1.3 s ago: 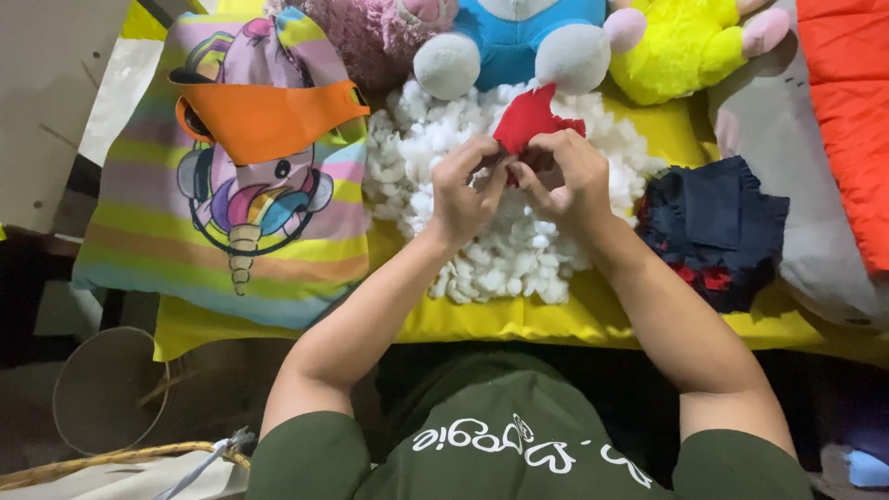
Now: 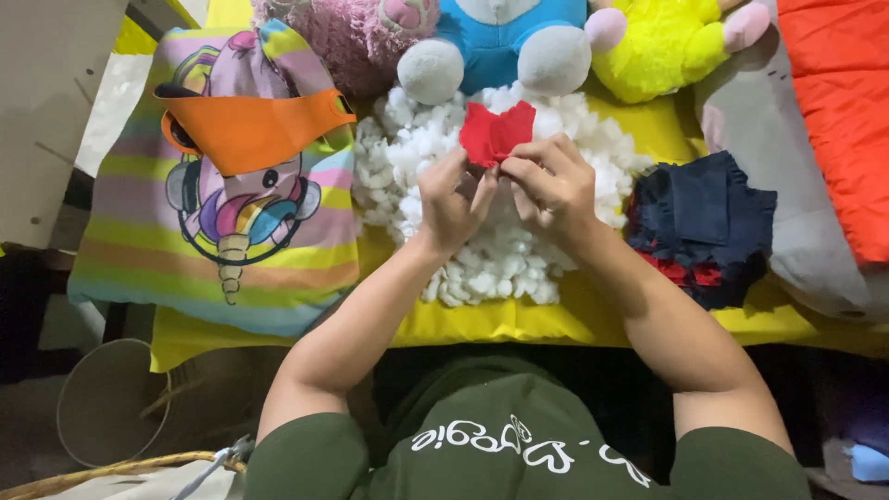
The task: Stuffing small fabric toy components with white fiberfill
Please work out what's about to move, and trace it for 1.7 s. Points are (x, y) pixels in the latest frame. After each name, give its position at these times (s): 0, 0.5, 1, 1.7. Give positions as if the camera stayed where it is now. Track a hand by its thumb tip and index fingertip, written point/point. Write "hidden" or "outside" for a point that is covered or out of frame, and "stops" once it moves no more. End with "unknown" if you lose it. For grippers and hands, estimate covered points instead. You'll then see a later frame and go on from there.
small red fabric piece: (497, 133) (490, 132) (518, 139) (518, 140)
left hand: (493, 163)/(484, 178) (498, 163)/(490, 167) (493, 157)/(471, 129) (531, 185)/(477, 123)
right hand: (510, 160)/(499, 171) (499, 168)/(505, 176) (556, 172)/(550, 173) (536, 171)/(538, 178)

